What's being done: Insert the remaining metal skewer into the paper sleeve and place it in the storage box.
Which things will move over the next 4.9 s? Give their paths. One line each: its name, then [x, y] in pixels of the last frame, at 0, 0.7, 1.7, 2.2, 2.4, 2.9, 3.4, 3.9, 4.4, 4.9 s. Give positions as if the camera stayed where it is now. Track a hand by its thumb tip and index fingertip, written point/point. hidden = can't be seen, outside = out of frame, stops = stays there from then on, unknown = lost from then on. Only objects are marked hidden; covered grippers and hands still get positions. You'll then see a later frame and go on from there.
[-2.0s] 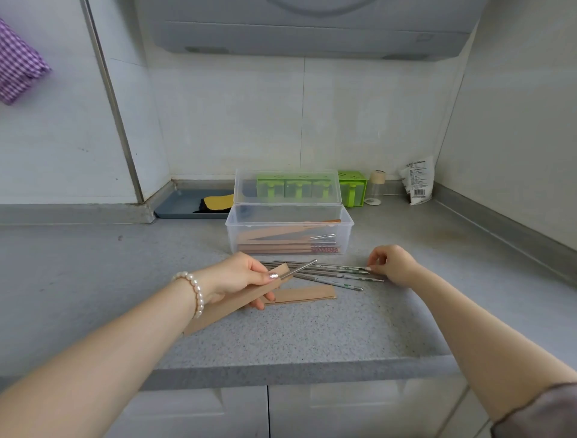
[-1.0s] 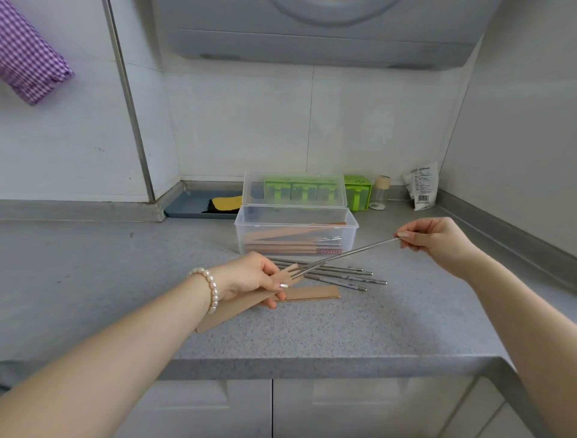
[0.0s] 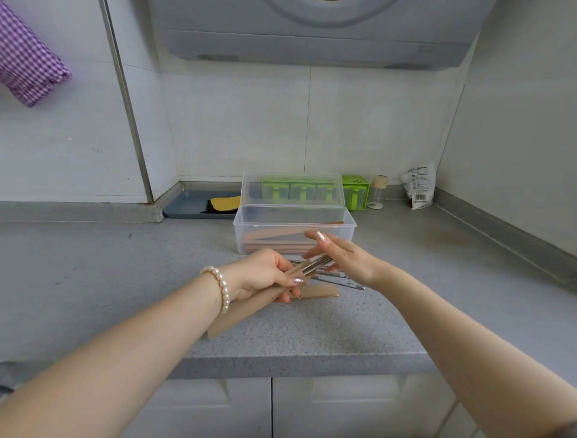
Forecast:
brown paper sleeve: [259, 301] [320, 197] hidden hidden hidden hidden hidden hidden hidden hidden
brown paper sleeve: [307, 292] [307, 292] [295, 283] [295, 285] [294, 282] [282, 287] [275, 306] [269, 308] stops
metal skewer: [307, 267] [358, 192] hidden hidden hidden hidden hidden hidden hidden hidden
metal skewer: [308, 271] [359, 196] hidden hidden hidden hidden hidden hidden hidden hidden
metal skewer: [322, 281] [322, 281] [322, 281] [320, 272] [318, 241] [339, 233] [365, 242] [363, 239] [334, 258] [314, 270]
left hand: [299, 282]/[304, 284] [248, 237]/[249, 240] [293, 298]/[294, 283] [292, 296]/[288, 284] [290, 285]/[287, 278] [284, 292]/[299, 276] [298, 289]/[310, 281] [299, 280]/[307, 280] [310, 275]/[317, 295] [306, 271]/[316, 291]
right hand: [316, 233]/[303, 232] [374, 185]/[375, 188] [349, 274]/[353, 271] [348, 275]/[352, 277] [364, 252]/[362, 255] [380, 219]/[375, 220] [418, 215]/[407, 225] [415, 207]/[401, 219] [360, 221]/[362, 236] [314, 253]/[326, 264]

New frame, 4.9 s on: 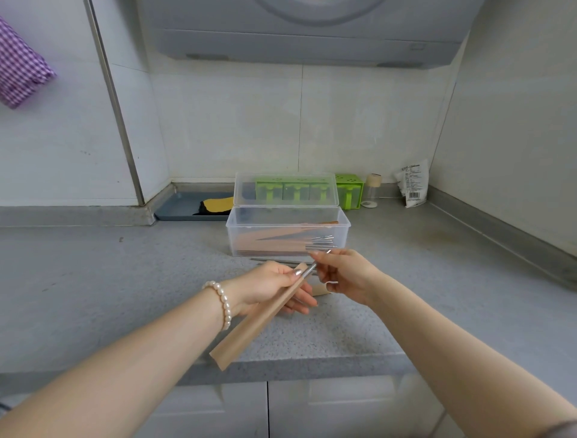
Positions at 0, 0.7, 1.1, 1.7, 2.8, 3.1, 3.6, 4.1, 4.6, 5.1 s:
brown paper sleeve: [260, 317] [238, 318] [237, 322] [246, 321] [249, 321] [253, 318] [276, 261] [282, 220] hidden hidden
brown paper sleeve: [318, 290] [318, 290] [318, 290] [318, 290] [318, 290] [318, 290] [318, 290] [318, 290] [269, 279] [275, 271]
metal skewer: [307, 272] [283, 270] [289, 281] [295, 280] [302, 278] [303, 273] [328, 231] [313, 206] hidden hidden
metal skewer: [326, 276] [323, 276] [327, 253] [351, 254] [305, 282] [306, 277] [331, 235] [315, 210] hidden hidden
left hand: [300, 272]/[310, 293] [274, 275]/[281, 293] [281, 290]/[285, 301] [289, 298]/[298, 303] [301, 290]/[308, 303] [297, 279]/[309, 299] [275, 228]/[277, 242] [275, 283]/[271, 282] [279, 305]/[277, 287] [277, 292]/[274, 283]
right hand: [308, 254]/[320, 265] [355, 278]/[361, 275] [363, 256]/[366, 260] [394, 226]/[395, 233] [314, 241]/[296, 263] [322, 240]/[304, 253] [345, 215]/[351, 230] [332, 188]/[329, 211] [323, 241]/[328, 242] [333, 269]/[335, 269]

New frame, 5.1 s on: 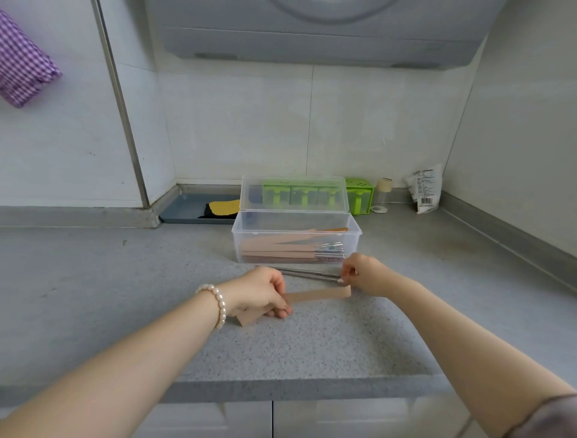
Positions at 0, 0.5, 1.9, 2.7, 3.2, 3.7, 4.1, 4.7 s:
brown paper sleeve: [290, 300] [303, 302] [244, 366] [244, 384] [259, 390] [257, 379] [238, 371] [225, 355]
metal skewer: [316, 277] [333, 206] [310, 266] [330, 291] [322, 305] [317, 309] [301, 292] [291, 292]
metal skewer: [313, 273] [313, 273] [313, 273] [313, 273] [313, 273] [313, 273] [313, 273] [310, 260]
left hand: [284, 304]/[282, 294] [299, 303]/[317, 293] [298, 290]/[297, 289] [301, 301]/[301, 311] [314, 288]/[317, 318] [315, 291]/[317, 317] [297, 283]/[299, 309] [289, 300]/[290, 310]
right hand: [342, 279]/[345, 279] [330, 247]/[331, 249] [364, 262]/[369, 273] [371, 271]/[375, 267] [328, 264]/[330, 277] [299, 259]/[287, 272] [338, 264]/[341, 264] [346, 261]/[347, 265]

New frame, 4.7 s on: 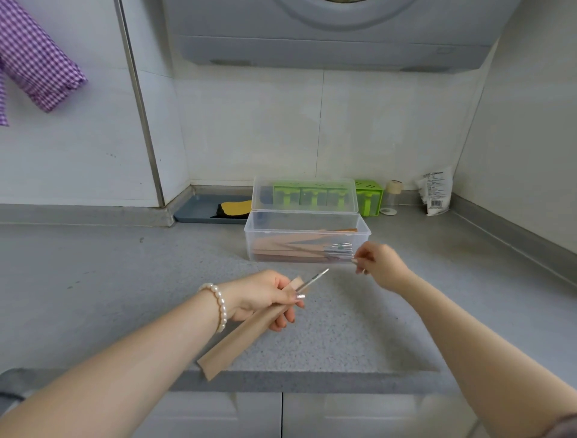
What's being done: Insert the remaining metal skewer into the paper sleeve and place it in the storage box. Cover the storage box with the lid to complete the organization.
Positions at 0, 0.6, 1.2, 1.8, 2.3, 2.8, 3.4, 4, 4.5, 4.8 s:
brown paper sleeve: [251, 330] [261, 327] [274, 323] [266, 329] [299, 256] [302, 225] hidden hidden hidden hidden
metal skewer: [302, 287] [311, 287] [333, 294] [324, 300] [349, 238] [338, 217] hidden hidden hidden hidden
metal skewer: [323, 254] [354, 272] [339, 292] [329, 300] [352, 234] [337, 212] hidden hidden hidden hidden
clear plastic storage box: [307, 238] [307, 238] [307, 238] [307, 238] [307, 238] [307, 238] [305, 240] [299, 266] stops
clear plastic box lid: [305, 195] [305, 195] [305, 195] [305, 195] [305, 195] [305, 195] [302, 195] [301, 210] [300, 205] [300, 220]
left hand: [299, 296]/[301, 306] [297, 309]/[309, 308] [319, 308]/[327, 310] [317, 314]/[322, 318] [305, 215]/[298, 221] [261, 212]/[265, 210] [277, 240]/[272, 229] [244, 200]/[243, 215] [220, 189]/[229, 206] [220, 197]/[236, 209]
right hand: [355, 260]/[356, 264] [407, 253]/[405, 251] [374, 256]/[361, 253] [321, 251]/[302, 271] [363, 228]/[362, 233] [349, 208]/[357, 212] [348, 242]/[345, 233] [374, 193]/[369, 211] [382, 197]/[367, 212] [374, 198]/[360, 217]

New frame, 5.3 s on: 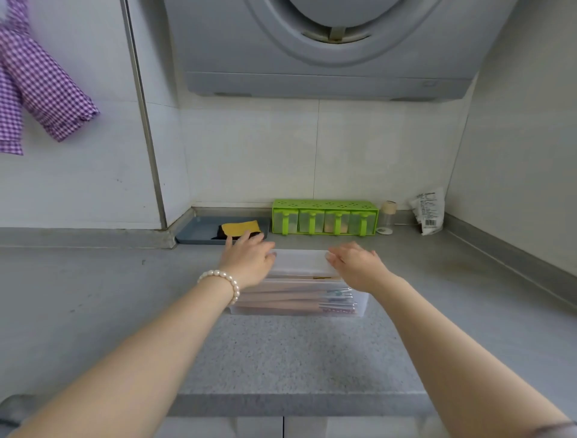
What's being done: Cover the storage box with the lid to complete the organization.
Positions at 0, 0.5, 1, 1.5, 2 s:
left hand: [271, 250]/[275, 242] [271, 260]/[273, 247] [269, 278]/[269, 268] [276, 298]/[267, 260] [275, 297]/[267, 262]
right hand: [329, 253]/[328, 252] [330, 259]/[328, 250] [333, 269]/[340, 281] [325, 299]/[336, 262] [321, 297]/[335, 262]

